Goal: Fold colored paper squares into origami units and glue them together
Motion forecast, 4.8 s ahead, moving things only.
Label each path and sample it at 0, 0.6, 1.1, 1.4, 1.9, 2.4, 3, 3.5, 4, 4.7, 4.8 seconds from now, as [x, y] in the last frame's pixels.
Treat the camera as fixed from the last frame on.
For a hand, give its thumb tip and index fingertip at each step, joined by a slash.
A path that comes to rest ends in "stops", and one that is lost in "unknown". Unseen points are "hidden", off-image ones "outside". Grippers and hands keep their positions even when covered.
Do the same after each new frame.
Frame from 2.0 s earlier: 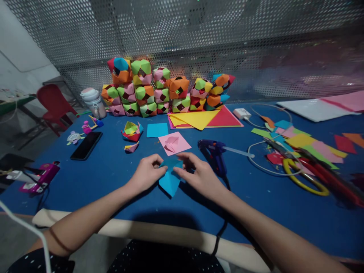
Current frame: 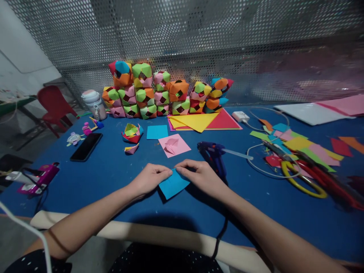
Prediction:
blue folded paper unit: [172, 184] [172, 187] [172, 190] [172, 190] [172, 175] [170, 175] [175, 181] stops
left hand: [174, 173]/[174, 182] [173, 176]/[173, 185] [171, 182]/[174, 186] [171, 184]/[174, 186] [167, 168]/[163, 170] [166, 168]/[163, 169] [170, 171]/[165, 173] [168, 169]/[165, 172] [171, 172]/[166, 172] [173, 170]/[167, 172] [173, 169]/[166, 171]
right hand: [178, 169]/[174, 172] [176, 171]/[173, 173] [176, 173]/[176, 180] [176, 173]/[175, 180] [177, 168]/[179, 159] [179, 174]/[174, 174] [179, 169]/[178, 170] [177, 173]/[175, 174] [177, 169]/[176, 174] [177, 169]/[179, 174] [177, 169]/[176, 172]

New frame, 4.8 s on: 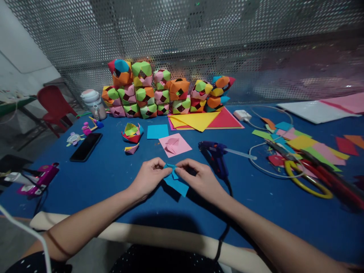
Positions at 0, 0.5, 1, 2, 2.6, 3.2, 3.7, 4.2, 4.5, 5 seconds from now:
blue folded paper unit: [176, 180] [174, 186] [175, 178] [171, 168] [169, 171] [171, 173] [171, 175] [173, 181] [171, 177] [166, 169]
left hand: [173, 169]/[167, 171] [173, 172]/[174, 175] [168, 170]/[169, 172] [166, 167]/[163, 165] [170, 171]/[167, 170] [171, 171]/[169, 171] [174, 171]/[171, 171] [171, 177]/[170, 177] [170, 173]/[170, 172] [165, 168]/[165, 165]
right hand: [178, 170]/[177, 173] [176, 173]/[173, 174] [177, 171]/[177, 173] [180, 167]/[184, 170] [180, 174]/[175, 174] [176, 169]/[175, 171] [177, 169]/[178, 174] [177, 172]/[173, 176] [175, 172]/[173, 169] [178, 166]/[176, 172]

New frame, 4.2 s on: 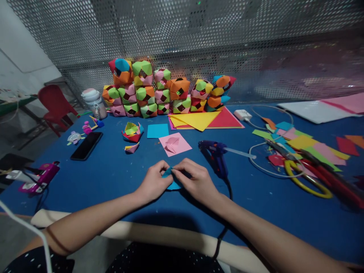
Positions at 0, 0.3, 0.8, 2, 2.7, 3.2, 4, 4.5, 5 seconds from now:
blue folded paper unit: [172, 180] [170, 175] [166, 168] [170, 173] [171, 171] [176, 166] [177, 168] [177, 179] [175, 175]
pink folded paper unit: [173, 143] [173, 143] [173, 143] [173, 143] [172, 143] [165, 143] [175, 177] [172, 173] [171, 169]
left hand: [170, 176]/[170, 176] [170, 172]/[169, 171] [165, 167]/[165, 164] [171, 170]/[168, 168] [167, 141]/[167, 139] [164, 136]/[160, 140] [171, 168]/[176, 169] [169, 167]/[175, 162] [167, 162]/[172, 159]
right hand: [176, 171]/[173, 175] [175, 171]/[173, 168] [178, 165]/[176, 171] [177, 165]/[175, 172] [179, 163]/[175, 167] [185, 160]/[179, 164] [178, 164]/[175, 168] [177, 165]/[174, 168] [180, 164]/[178, 165]

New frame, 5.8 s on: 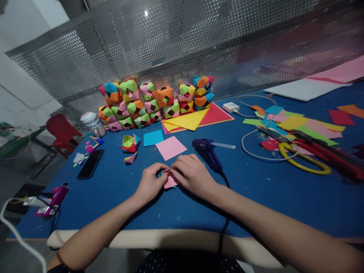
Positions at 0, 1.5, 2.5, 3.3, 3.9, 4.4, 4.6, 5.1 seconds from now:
blue folded paper unit: [172, 183] [170, 174] [175, 179] [171, 176] [168, 176] [173, 178] [172, 179] [172, 181]
right hand: [171, 169]/[173, 172] [170, 168]/[165, 168] [171, 168]/[167, 172] [172, 167]/[173, 171] [172, 170]/[172, 171] [172, 173]/[176, 177] [171, 174]/[174, 176] [171, 176]/[173, 175]

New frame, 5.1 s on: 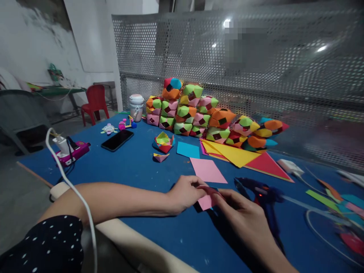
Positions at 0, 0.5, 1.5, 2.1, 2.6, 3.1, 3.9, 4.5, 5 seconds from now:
blue folded paper unit: [212, 202] [208, 204] [213, 189] [214, 185] [213, 181] [214, 186] [215, 184] [216, 189] [216, 183]
pink folded paper unit: [207, 197] [204, 195] [207, 180] [209, 179] [210, 181] [211, 183] [211, 183] [212, 183] [209, 176]
dark blue hot glue gun: [262, 194] [262, 194] [264, 187] [248, 197] [245, 198] [249, 200] [249, 200] [253, 201] [281, 193]
left hand: [208, 194]/[210, 192] [203, 193]/[210, 192] [205, 182]/[212, 178] [208, 179]/[216, 176] [209, 178]/[218, 180] [209, 180]/[219, 181] [210, 180]/[219, 183] [208, 181]/[220, 181] [208, 177]/[217, 172]
right hand: [214, 196]/[211, 196] [212, 195]/[208, 196] [256, 191]/[254, 196] [241, 197]/[245, 205] [242, 200]/[245, 209] [245, 200]/[247, 209] [246, 203]/[250, 212] [247, 202]/[252, 213] [268, 195]/[266, 206]

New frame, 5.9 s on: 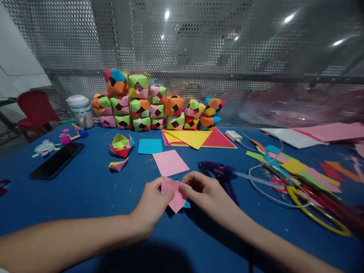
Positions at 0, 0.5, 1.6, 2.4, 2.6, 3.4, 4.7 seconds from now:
blue folded paper unit: [185, 203] [188, 207] [190, 214] [188, 210] [187, 205] [194, 212] [186, 196]
pink folded paper unit: [175, 195] [179, 200] [182, 206] [185, 195] [182, 191] [185, 202] [177, 190]
dark blue hot glue gun: [220, 172] [220, 172] [220, 172] [220, 172] [220, 172] [220, 172] [228, 191]
left hand: [174, 193]/[180, 186] [180, 187]/[181, 189] [181, 191]/[184, 196] [185, 190]/[182, 191] [180, 182]/[180, 189] [191, 192]/[185, 197] [179, 181]/[178, 184]
right hand: [180, 185]/[181, 187] [185, 191]/[183, 188] [185, 192]/[183, 195] [189, 186]/[186, 192] [188, 186]/[184, 181] [192, 189]/[185, 194] [221, 201]/[217, 202]

